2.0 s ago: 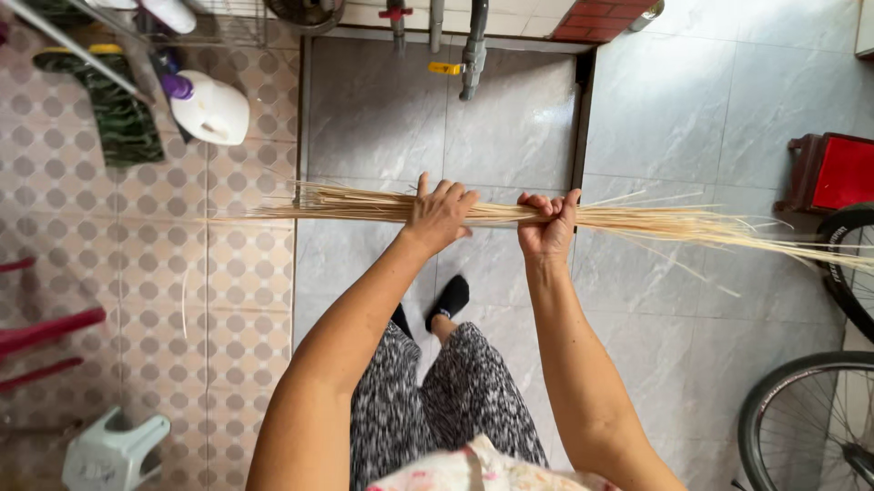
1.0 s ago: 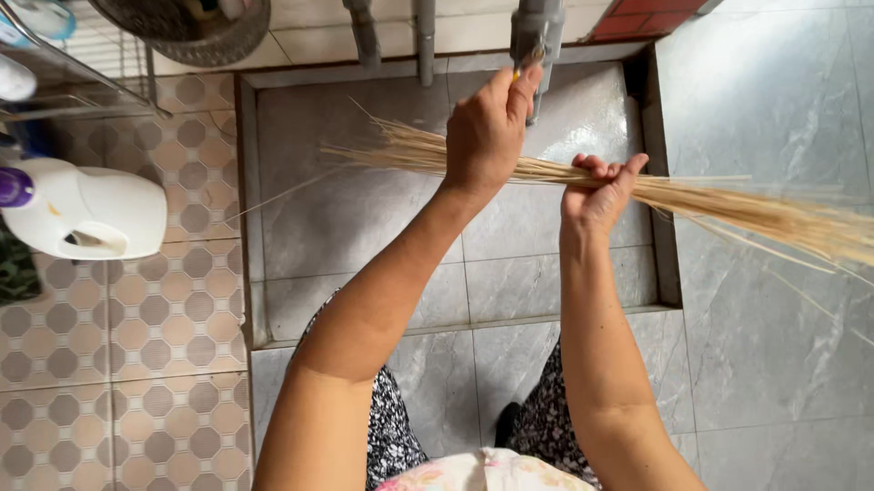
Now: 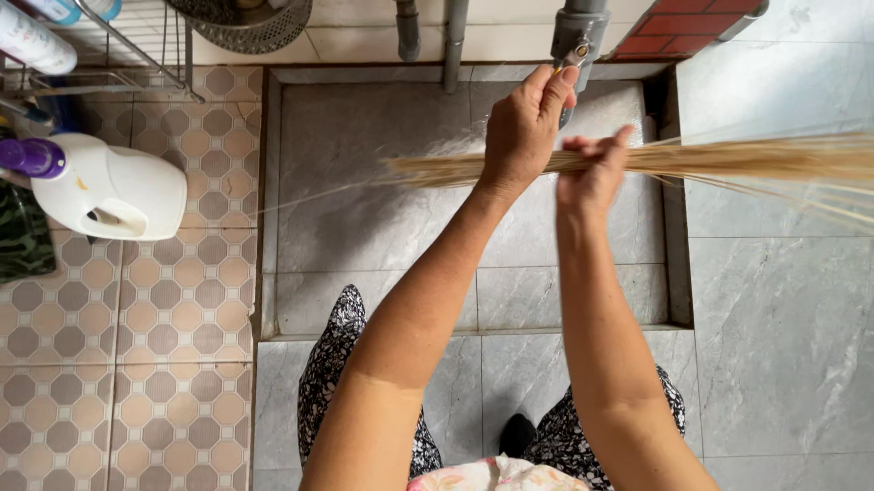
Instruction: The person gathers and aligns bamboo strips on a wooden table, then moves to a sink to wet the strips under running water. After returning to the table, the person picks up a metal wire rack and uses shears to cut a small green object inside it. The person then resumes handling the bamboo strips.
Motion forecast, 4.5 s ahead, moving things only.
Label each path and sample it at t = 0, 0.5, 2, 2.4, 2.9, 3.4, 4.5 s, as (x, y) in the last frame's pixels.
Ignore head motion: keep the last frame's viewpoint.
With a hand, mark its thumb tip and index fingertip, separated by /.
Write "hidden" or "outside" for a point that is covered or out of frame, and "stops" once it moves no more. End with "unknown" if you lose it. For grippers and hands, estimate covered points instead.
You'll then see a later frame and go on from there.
bundle of thin bamboo strips: (655, 160) (531, 148) (433, 183) (467, 187) (462, 195) (469, 175) (536, 225)
yellow tap lever: (554, 76) (536, 99) (536, 99) (528, 111) (508, 63) (523, 52) (505, 73)
left hand: (571, 72)/(566, 106) (461, 195)/(466, 142) (443, 196)/(423, 188) (474, 196)/(461, 182) (461, 206)/(440, 195) (459, 195)/(442, 176) (482, 225)/(483, 216)
right hand: (636, 134)/(602, 153) (497, 134)/(493, 146) (566, 111)/(592, 64) (513, 125)/(508, 103) (484, 65)/(506, 49) (500, 70)/(516, 49) (485, 81)/(495, 55)

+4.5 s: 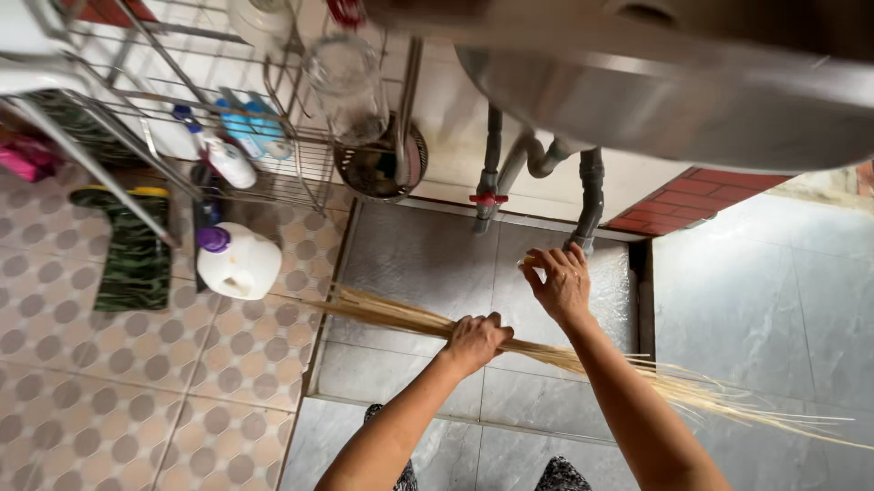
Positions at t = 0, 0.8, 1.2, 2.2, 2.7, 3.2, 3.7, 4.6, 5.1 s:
bundle of thin bamboo strips: (539, 352) (823, 415) outside outside outside hidden hidden outside hidden
left hand: (503, 344)/(505, 339) (651, 406)/(643, 384) (842, 447)/(820, 332) unknown
right hand: (521, 265)/(529, 253) (703, 409)/(673, 348) outside outside outside unknown

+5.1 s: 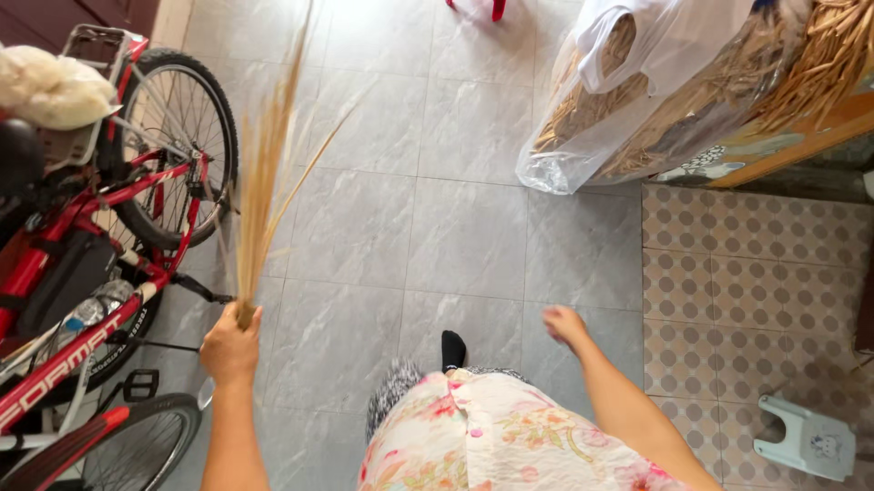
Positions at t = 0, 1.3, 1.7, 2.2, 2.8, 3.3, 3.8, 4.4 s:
bundle of thin bamboo strips: (251, 259) outside outside outside outside outside outside outside
knife with wooden handle: (240, 325) outside outside outside outside outside outside outside
left hand: (261, 311)/(243, 309) outside outside outside outside outside outside outside
right hand: (536, 312)/(535, 313) outside outside outside outside outside outside outside

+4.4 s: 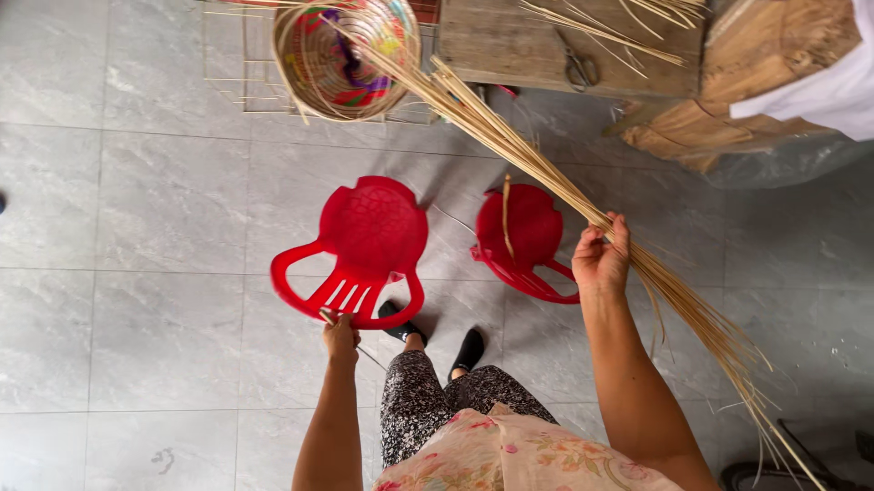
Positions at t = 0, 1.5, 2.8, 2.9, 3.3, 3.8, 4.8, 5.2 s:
bundle of thin bamboo strips: (594, 218) (620, 231) (520, 170) (516, 166) (480, 93) (509, 46) (514, 59) (514, 59)
knife with wooden handle: (348, 338) (508, 276) (365, 111) (377, 101) (391, 10) outside (488, 13) (535, 7)
small red plastic chair: (365, 252) (491, 282) stops
left hand: (349, 309)/(342, 312) (527, 270)/(532, 266) (417, 129)/(426, 79) (419, 106)/(422, 95) (418, 8)/(418, 2) outside (493, 18)/(490, 10) (519, 28)/(533, 8)
right hand: (622, 215)/(611, 217) (645, 215)/(636, 217) (513, 123)/(507, 123) (515, 113)/(509, 113) (522, 27)/(510, 28) outside (539, 67)/(530, 78) outside/(536, 5)

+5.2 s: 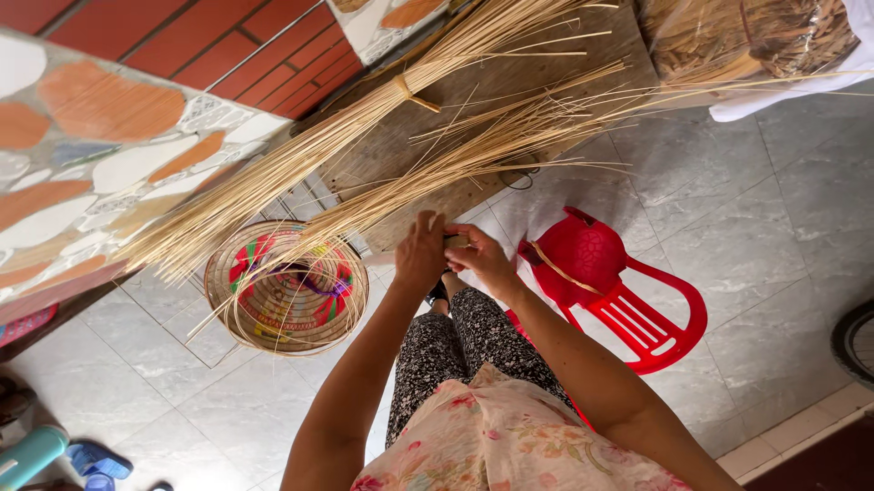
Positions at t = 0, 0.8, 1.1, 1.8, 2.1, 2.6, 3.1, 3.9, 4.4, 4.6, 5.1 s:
bundle of thin bamboo strips: (437, 172) (437, 172) (437, 172) (471, 147) (462, 128) (459, 139) (459, 139) hidden hidden hidden hidden
knife with wooden handle: (448, 241) (444, 183) (430, 133) (430, 133) (430, 133) (430, 133) hidden hidden hidden hidden hidden
large metal scissors: (511, 170) (511, 170) (511, 170) (510, 168) (505, 180) (632, 248) (827, 244) outside outside outside outside
left hand: (443, 250)/(442, 219) (435, 248)/(431, 217) (447, 226)/(449, 204) (466, 186)/(477, 160) (454, 165)/(468, 138) (492, 214)/(496, 195) (854, 176)/outside outside outside outside outside
right hand: (450, 251)/(447, 234) (475, 191)/(475, 189) (491, 185)/(489, 181) (522, 184)/(529, 170) (523, 211)/(526, 204) (610, 268)/(602, 254) (766, 257)/(768, 247) outside outside outside outside

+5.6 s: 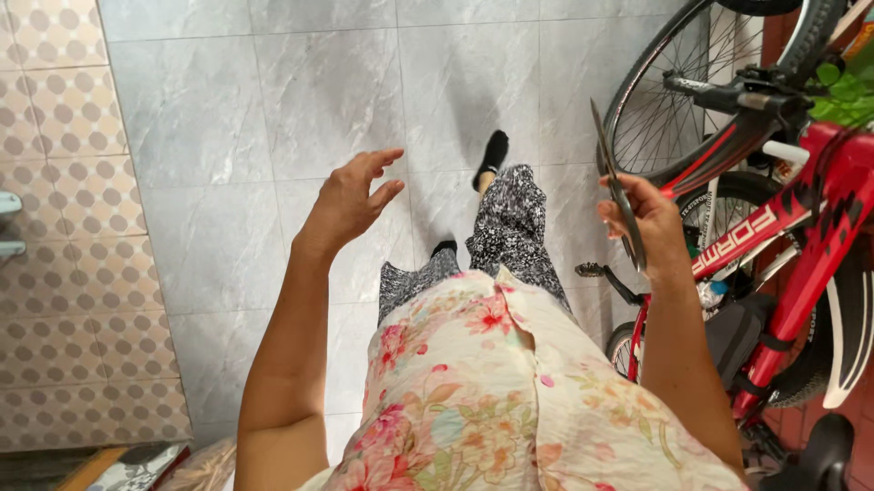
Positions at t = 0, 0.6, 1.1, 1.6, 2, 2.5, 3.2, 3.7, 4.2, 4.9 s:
large metal scissors: (617, 194) outside outside outside outside outside outside outside outside outside
left hand: (401, 183)/(398, 151) outside outside outside outside outside outside outside outside outside
right hand: (600, 205)/(603, 182) outside outside outside outside outside outside outside outside outside

